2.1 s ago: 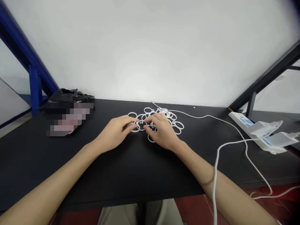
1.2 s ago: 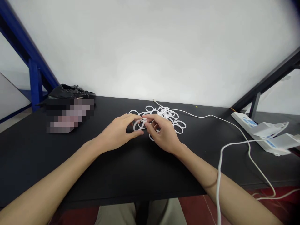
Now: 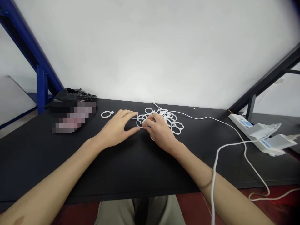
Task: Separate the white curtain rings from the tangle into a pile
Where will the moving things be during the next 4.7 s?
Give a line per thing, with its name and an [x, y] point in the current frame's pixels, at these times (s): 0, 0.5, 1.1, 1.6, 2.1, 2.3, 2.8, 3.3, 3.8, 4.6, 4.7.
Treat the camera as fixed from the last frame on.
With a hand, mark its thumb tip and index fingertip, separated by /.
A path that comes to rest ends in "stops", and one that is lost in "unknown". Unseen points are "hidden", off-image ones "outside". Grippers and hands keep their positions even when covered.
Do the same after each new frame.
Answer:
white curtain ring: [141, 122] [136, 126] [136, 126] [122, 118] [109, 112] stops
white curtain ring: [134, 116] [134, 116] [134, 116] [134, 116] [133, 122] [137, 128] [141, 122] [139, 125] [136, 123] [109, 116] [105, 114]
left hand: [139, 127]/[139, 115] [141, 131]/[143, 121] [142, 130]/[142, 122] [120, 117]/[123, 106] [135, 124]/[134, 126] [145, 129]/[144, 129] [139, 120]/[141, 123] [141, 128]/[145, 119] [141, 126]/[140, 117] [125, 119]/[125, 111] [136, 129]/[137, 118]
right hand: [146, 126]/[143, 127] [145, 126]/[141, 124] [145, 124]/[141, 122] [144, 127]/[141, 125] [144, 128]/[140, 122] [146, 127]/[140, 129] [142, 126]/[143, 130] [145, 125]/[141, 121] [144, 123]/[142, 116] [147, 127]/[137, 124] [145, 127]/[135, 125]

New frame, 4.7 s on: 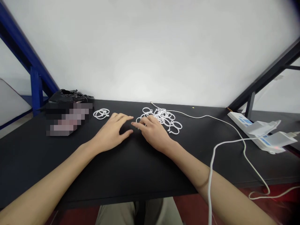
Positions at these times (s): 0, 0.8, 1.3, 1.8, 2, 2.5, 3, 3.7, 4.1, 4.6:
white curtain ring: [140, 121] [133, 126] [131, 128] [109, 114] [107, 114] [103, 114] [103, 114] hidden hidden hidden
white curtain ring: hidden hidden hidden [145, 118] [142, 120] [133, 127] [133, 126] [111, 115] stops
white curtain ring: hidden hidden hidden hidden hidden hidden hidden hidden [149, 119] [132, 132]
left hand: [133, 130]/[134, 118] [135, 131]/[138, 123] [136, 131]/[136, 126] [113, 117]/[110, 107] [116, 117]/[114, 107] [139, 132]/[138, 122] [139, 130]/[138, 122] [116, 115]/[115, 108] [129, 123]/[131, 118] [138, 139]/[140, 131]
right hand: [142, 127]/[132, 125] [140, 125]/[134, 121] [140, 125]/[135, 126] [145, 124]/[146, 119] [148, 122]/[146, 121] [139, 125]/[135, 123] [141, 124]/[137, 119] [152, 124]/[151, 122] [148, 121]/[143, 117] [141, 127]/[134, 129]

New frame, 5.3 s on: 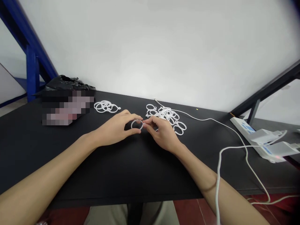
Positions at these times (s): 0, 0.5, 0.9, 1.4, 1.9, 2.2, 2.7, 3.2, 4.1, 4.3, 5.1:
white curtain ring: [137, 125] [110, 105] hidden hidden hidden hidden hidden hidden hidden hidden hidden
white curtain ring: hidden [152, 115] [140, 118] [140, 125] [137, 124] [112, 111] [111, 112] [110, 113] hidden hidden hidden
white curtain ring: hidden hidden hidden hidden hidden hidden [159, 119] [140, 123] [126, 116] [115, 110] hidden
left hand: [140, 131]/[142, 120] [118, 110]/[118, 101] [140, 127]/[142, 109] [142, 130]/[138, 130] [141, 129]/[140, 120] [114, 113]/[116, 105] [124, 116]/[127, 108] [140, 130]/[144, 114] [130, 120]/[131, 111] [116, 114]/[119, 104] [121, 114]/[119, 104]
right hand: [144, 125]/[142, 126] [153, 120]/[151, 118] [144, 123]/[144, 122] [145, 124]/[142, 121] [146, 124]/[142, 117] [158, 120]/[161, 113] [159, 119]/[158, 115] [149, 126]/[142, 120] [150, 121]/[149, 113] [154, 121]/[155, 115] [155, 119]/[156, 119]

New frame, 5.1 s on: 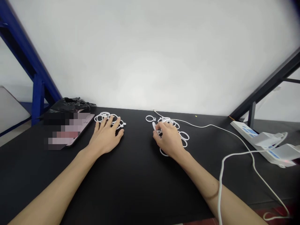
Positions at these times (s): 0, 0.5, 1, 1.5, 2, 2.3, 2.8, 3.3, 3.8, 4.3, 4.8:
white curtain ring: [155, 126] [146, 130] [139, 137] [138, 138] [109, 119] hidden hidden hidden hidden hidden hidden
white curtain ring: hidden hidden hidden hidden [155, 133] [150, 129] [140, 139] [137, 136] [141, 139] [107, 122] hidden
white curtain ring: hidden hidden hidden hidden hidden hidden [145, 138] [153, 133] [151, 134] [149, 135] [149, 136]
left hand: [122, 129]/[119, 118] [134, 137]/[134, 118] [141, 142]/[142, 130] [142, 141]/[141, 135] [111, 121]/[107, 113] [132, 131]/[131, 117] [142, 145]/[144, 131] [141, 140]/[138, 132] [146, 145]/[145, 136] [110, 122]/[105, 115] [120, 120]/[113, 114]
right hand: [156, 131]/[156, 131] [152, 134]/[147, 135] [146, 139]/[143, 135] [146, 137]/[142, 134] [152, 137]/[153, 134] [153, 134]/[150, 131] [150, 136]/[143, 131] [154, 134]/[152, 127] [147, 135]/[143, 136] [149, 139]/[149, 134] [149, 139]/[150, 136]

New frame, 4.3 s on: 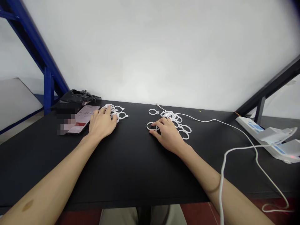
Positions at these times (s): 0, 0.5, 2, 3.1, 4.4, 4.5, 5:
white curtain ring: [152, 126] [151, 127] [145, 127] hidden [115, 126] [115, 126] hidden
white curtain ring: [153, 112] [153, 112] [153, 112] [151, 115] [144, 126] [144, 126] [127, 108]
left hand: [115, 114]/[110, 107] [124, 113]/[117, 107] [150, 134]/[144, 125] [131, 118]/[132, 111] [147, 132]/[146, 121] [146, 132]/[146, 121] [130, 113]/[127, 105]
right hand: [151, 130]/[152, 126] [152, 130]/[152, 128] [155, 124]/[149, 126] [154, 115]/[154, 116] [152, 124]/[148, 122] [152, 124]/[148, 123] [158, 119]/[155, 112]

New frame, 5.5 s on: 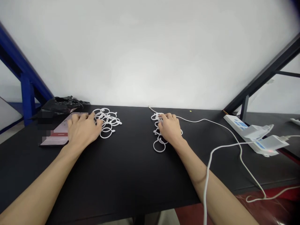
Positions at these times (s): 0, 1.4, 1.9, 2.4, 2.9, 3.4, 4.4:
white curtain ring: [155, 117] [149, 118] [141, 127] [136, 122] [135, 124] [139, 130] [139, 139]
left hand: [100, 119]/[95, 114] [136, 135]/[138, 137] [140, 134]/[140, 132] [134, 126]/[134, 128] [134, 132]/[137, 128] [135, 133]/[138, 133] [142, 143]/[142, 133]
right hand: [161, 122]/[159, 116] [149, 121]/[149, 121] [143, 132]/[141, 132] [142, 130]/[139, 126] [147, 125]/[145, 120] [145, 128]/[143, 123] [141, 132]/[140, 136]

